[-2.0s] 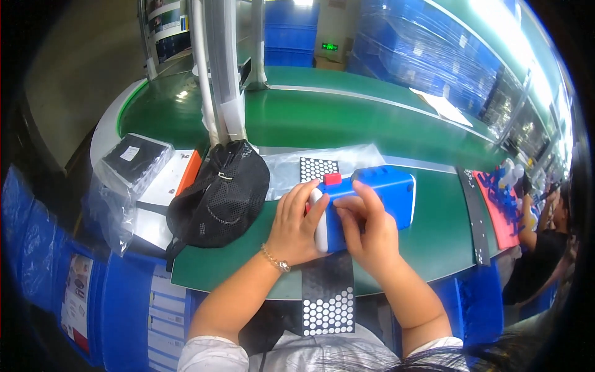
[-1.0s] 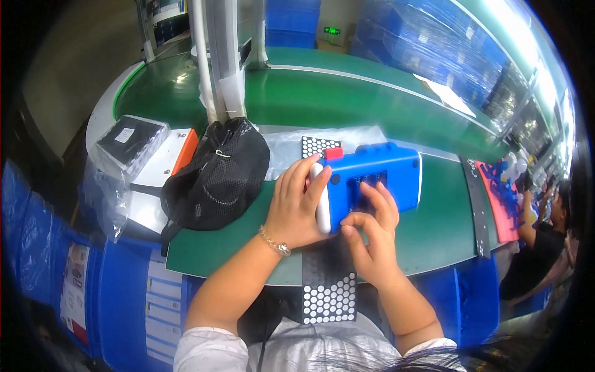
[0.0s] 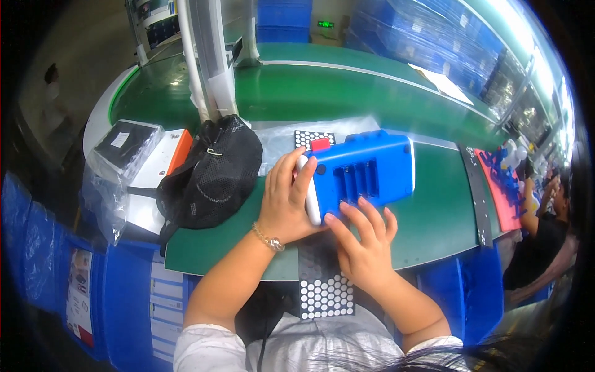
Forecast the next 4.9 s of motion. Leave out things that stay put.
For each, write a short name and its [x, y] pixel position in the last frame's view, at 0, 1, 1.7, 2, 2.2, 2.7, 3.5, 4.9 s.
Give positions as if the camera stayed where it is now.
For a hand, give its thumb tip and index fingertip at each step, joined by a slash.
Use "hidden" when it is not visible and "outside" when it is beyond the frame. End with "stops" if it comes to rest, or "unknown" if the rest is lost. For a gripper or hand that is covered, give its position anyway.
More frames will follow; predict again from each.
blue and white toy with bulb: [360, 176] [358, 179] [371, 174] [377, 172] [376, 171] [380, 172] [373, 177] [381, 106]
black sticker strip with white dots: [322, 249] [326, 242] [336, 241] [336, 241] [336, 241] [336, 241] [336, 241] [312, 207]
right hand: [343, 239]/[329, 218] [335, 283]/[333, 275] [355, 272]/[361, 272] [408, 193]/[406, 194] [405, 192]/[402, 192] [403, 201]/[407, 194] [422, 181]/[397, 167] [407, 112]/[414, 101]

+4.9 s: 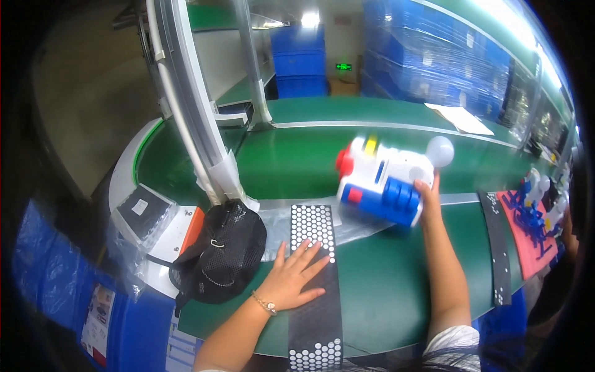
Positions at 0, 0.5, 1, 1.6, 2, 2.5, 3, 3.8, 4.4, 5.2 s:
blue and white toy with bulb: [387, 182] [407, 154] [397, 179] hidden hidden hidden hidden hidden hidden hidden
black sticker strip with white dots: [315, 288] [323, 280] [330, 254] hidden hidden hidden hidden hidden hidden hidden
blue bin with white boxes: [163, 335] [163, 335] [163, 335] outside [166, 368] [166, 362] [170, 356] outside hidden outside
left hand: [322, 293]/[329, 258] [331, 294]/[332, 257] outside outside outside outside outside outside unknown
right hand: [417, 182]/[428, 162] [420, 164]/[437, 154] [363, 276]/[356, 259] outside/[215, 370] [208, 321]/[215, 326] [209, 327]/[213, 329] [207, 308]/[208, 309] [183, 289]/[183, 287] outside outside

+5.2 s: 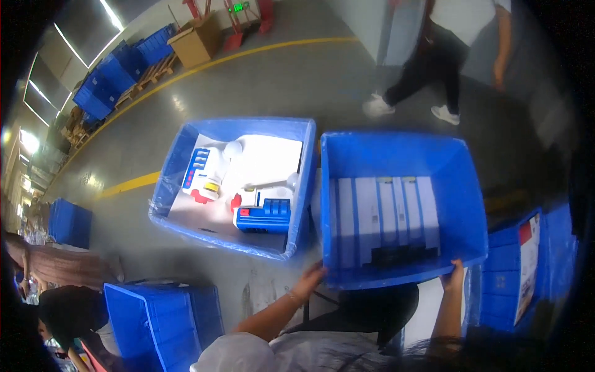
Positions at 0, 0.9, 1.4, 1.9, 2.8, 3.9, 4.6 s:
blue bin with white boxes: [398, 209] [423, 193] [424, 166] [428, 154] stops
plastic-lined blue bin of toys: [237, 186] [237, 186] [237, 186] [236, 182] [235, 190] [251, 187] [237, 183]
left hand: [331, 274]/[328, 262] [359, 233]/[362, 235] [358, 238]/[353, 242] [277, 257]/[275, 244] [164, 211]/[148, 204] [142, 238]/[140, 235] [143, 197]/[134, 195]
right hand: [454, 259]/[450, 251] [487, 232]/[480, 231] [469, 210]/[463, 211] [405, 249]/[398, 246] [288, 227]/[307, 203] [334, 186]/[337, 171] [332, 161]/[336, 157]

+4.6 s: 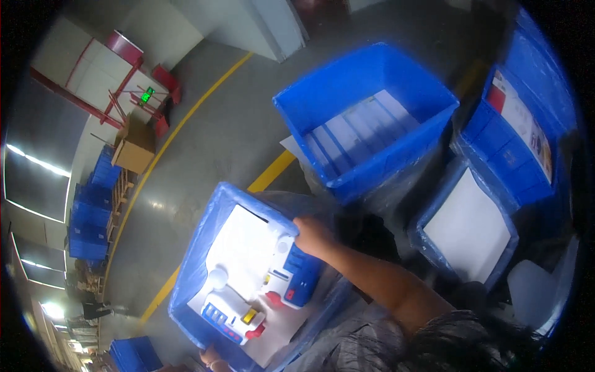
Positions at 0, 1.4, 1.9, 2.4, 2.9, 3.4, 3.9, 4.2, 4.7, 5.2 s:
plastic-lined blue bin of toys: [256, 284] [501, 191] [501, 202] [479, 207] [482, 212] [491, 211] stops
blue and white toy with bulb: [232, 313] [232, 313] [232, 313] [232, 313] [232, 313] [232, 313] [489, 187] [486, 183] [501, 191] [515, 190]
blue and white toy with bulb: [293, 274] [293, 274] [293, 274] [293, 274] [293, 274] [504, 247] [489, 245] [493, 260] [518, 257] [539, 260]
left hand: [212, 340]/[206, 342] [459, 125]/[448, 119] [452, 136]/[442, 133] [446, 154]/[435, 152] [456, 157]/[447, 152] [461, 184]/[464, 166] [483, 226]/[485, 216] [474, 219]/[475, 206] [478, 203]/[489, 194] [490, 193]/[500, 160]
right hand: [297, 235]/[297, 226] [558, 264]/[562, 258] [552, 255]/[557, 254] [522, 260]/[523, 264] [523, 265]/[523, 269] [510, 261]/[514, 257] [493, 209]/[489, 216] [498, 236]/[498, 236] [509, 258]/[524, 264] [518, 267]/[530, 266]

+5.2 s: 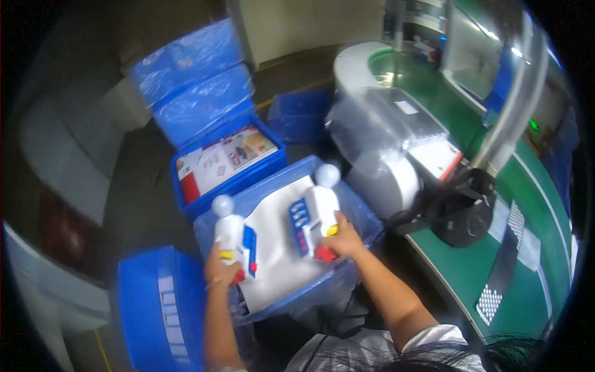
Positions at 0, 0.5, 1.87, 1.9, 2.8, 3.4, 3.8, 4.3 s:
blue bin with white boxes: [165, 312] [165, 312] [165, 312] [165, 312] [165, 312] [165, 312] [165, 312] [173, 337]
blue and white toy with bulb: [235, 244] [386, 223] hidden hidden hidden hidden hidden hidden
blue and white toy with bulb: [315, 219] [546, 285] hidden hidden hidden hidden hidden hidden
large white paper sheet: [277, 244] [277, 244] [277, 244] [277, 244] [286, 240] [276, 237] [232, 276] [260, 274]
left hand: [238, 265]/[218, 242] [319, 285]/[298, 203] [495, 314]/[508, 286] [481, 307]/[492, 283] [255, 276]/[252, 276] [241, 270]/[242, 268] [214, 344]/[210, 343] [211, 368]/[212, 368]
right hand: [321, 243]/[339, 213] [517, 342]/[548, 287] unknown

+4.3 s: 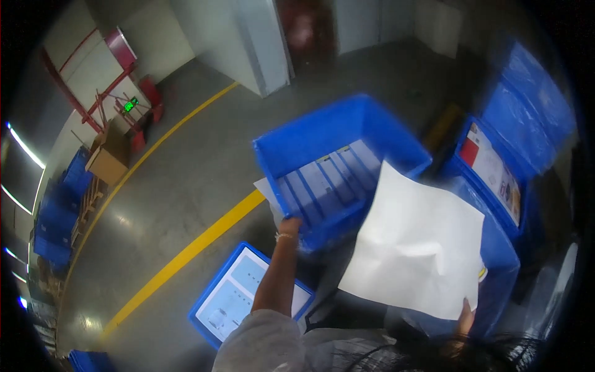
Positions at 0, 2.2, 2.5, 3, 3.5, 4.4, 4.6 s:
blue bin with white boxes: [330, 172] [227, 239] [208, 234] [219, 238] [226, 227] stops
large white paper sheet: [418, 246] [460, 274] [443, 277] [443, 279] [404, 252] [325, 187] [336, 200]
left hand: [300, 218]/[297, 217] [191, 287]/[190, 291] [205, 282]/[200, 281] [238, 264]/[233, 256] [273, 248]/[280, 248] [283, 207]/[281, 205] [300, 213]/[286, 204]
right hand: [466, 301]/[470, 293] [491, 320]/[491, 321] [496, 319]/[497, 320] [503, 316]/[498, 313] [472, 270]/[475, 264] [487, 315]/[494, 308] [479, 331]/[485, 325]

